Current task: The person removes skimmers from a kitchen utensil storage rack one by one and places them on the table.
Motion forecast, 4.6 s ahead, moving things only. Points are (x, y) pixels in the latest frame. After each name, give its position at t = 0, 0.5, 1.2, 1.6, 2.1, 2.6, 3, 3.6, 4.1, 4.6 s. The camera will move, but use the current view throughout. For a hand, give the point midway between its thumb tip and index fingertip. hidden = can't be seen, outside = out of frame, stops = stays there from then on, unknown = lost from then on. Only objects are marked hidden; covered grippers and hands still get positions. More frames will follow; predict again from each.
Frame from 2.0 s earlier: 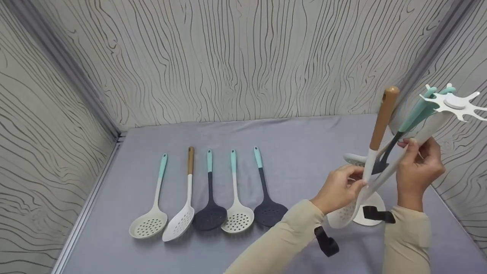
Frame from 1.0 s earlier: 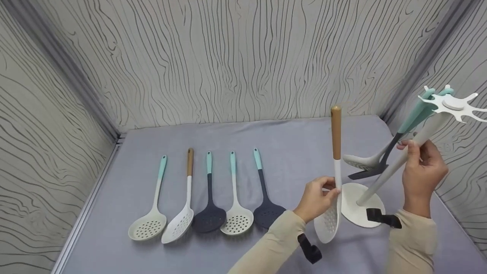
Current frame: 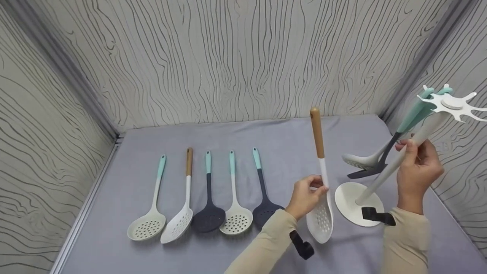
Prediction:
white skimmer with wooden handle: (325, 180) (318, 182) (312, 181) (310, 181) (309, 180) (307, 178) (305, 177) (303, 179) (301, 182) (296, 182)
cream skimmer with teal handle: (390, 140) (390, 140) (390, 140) (391, 141) (393, 140) (396, 147) (396, 152) (398, 156) (399, 160) (399, 160)
dark skimmer with teal handle: (393, 140) (393, 140) (393, 140) (393, 141) (394, 146) (400, 152) (402, 155) (404, 160) stops
left hand: (333, 191) (326, 192) (321, 191) (318, 191) (317, 191) (314, 188) (313, 190) (312, 192) (309, 197) (304, 197)

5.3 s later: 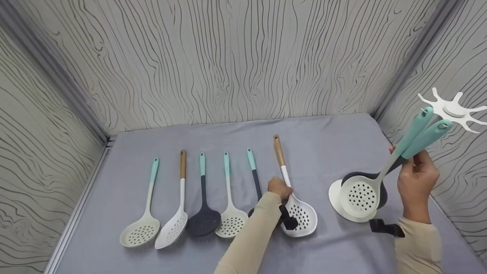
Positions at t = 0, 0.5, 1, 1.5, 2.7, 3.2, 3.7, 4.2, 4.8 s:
left hand: (296, 197) (294, 196) (292, 194) (296, 196) (306, 216) (300, 237) (294, 251) (290, 254) (301, 253)
right hand: (408, 152) (409, 153) (408, 151) (408, 152) (408, 152) (410, 149) (411, 143) (415, 144) (420, 149)

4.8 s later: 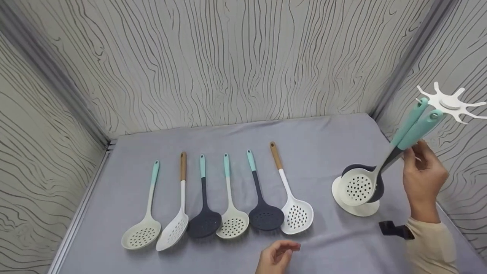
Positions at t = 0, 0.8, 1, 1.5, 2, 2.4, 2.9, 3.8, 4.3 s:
cream skimmer with teal handle: (387, 151) (387, 151) (387, 151) (387, 151) (390, 158) (386, 162) (382, 159) (356, 161) (335, 170)
left hand: (301, 253) (353, 207) (362, 192) (381, 175) (388, 180) (386, 185) (382, 183) (365, 180) (345, 185)
right hand: (417, 148) (414, 146) (411, 148) (411, 148) (411, 149) (410, 148) (407, 147) stops

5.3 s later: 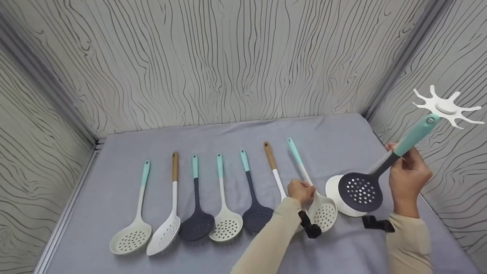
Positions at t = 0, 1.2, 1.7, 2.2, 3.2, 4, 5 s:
dark skimmer with teal handle: (388, 163) (388, 163) (388, 163) (388, 163) (381, 156) (365, 148) (360, 143)
white utensil rack with hooks: (392, 153) (392, 153) (392, 153) (392, 153) (381, 147) (364, 136) (352, 131)
left hand: (318, 196) (310, 200) (313, 199) (321, 197) (322, 250) (294, 257) (275, 262)
right hand: (397, 149) (398, 148) (400, 149) (399, 147) (389, 142) (370, 132) (357, 129)

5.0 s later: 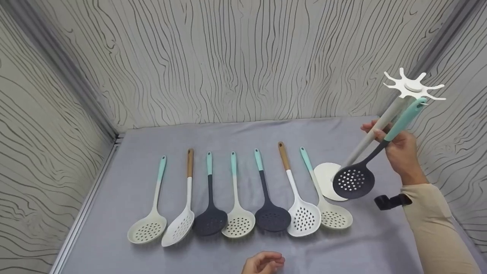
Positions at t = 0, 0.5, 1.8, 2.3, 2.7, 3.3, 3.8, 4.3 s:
dark skimmer with teal handle: (379, 148) (381, 146) (385, 146) (385, 148) (387, 148) (396, 148) (399, 150) (415, 154)
left hand: (286, 263) (288, 263) (251, 251) (230, 244) (208, 239) (186, 227) (180, 216) (177, 219)
right hand: (376, 133) (376, 131) (386, 153) (385, 157) (389, 157) (396, 157) (400, 159) (412, 161)

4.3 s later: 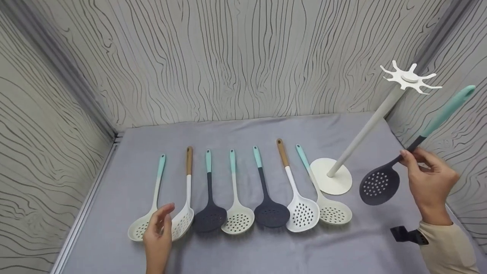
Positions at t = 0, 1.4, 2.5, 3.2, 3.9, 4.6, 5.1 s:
dark skimmer with teal handle: (412, 148) (392, 153) (377, 165) (365, 168) (357, 174) (357, 180) (356, 182)
left hand: (177, 216) (200, 220) (200, 227) (200, 227) (203, 225) (219, 207) (221, 203)
right hand: (409, 156) (393, 161) (381, 166) (368, 171) (361, 177) (362, 186) (362, 185)

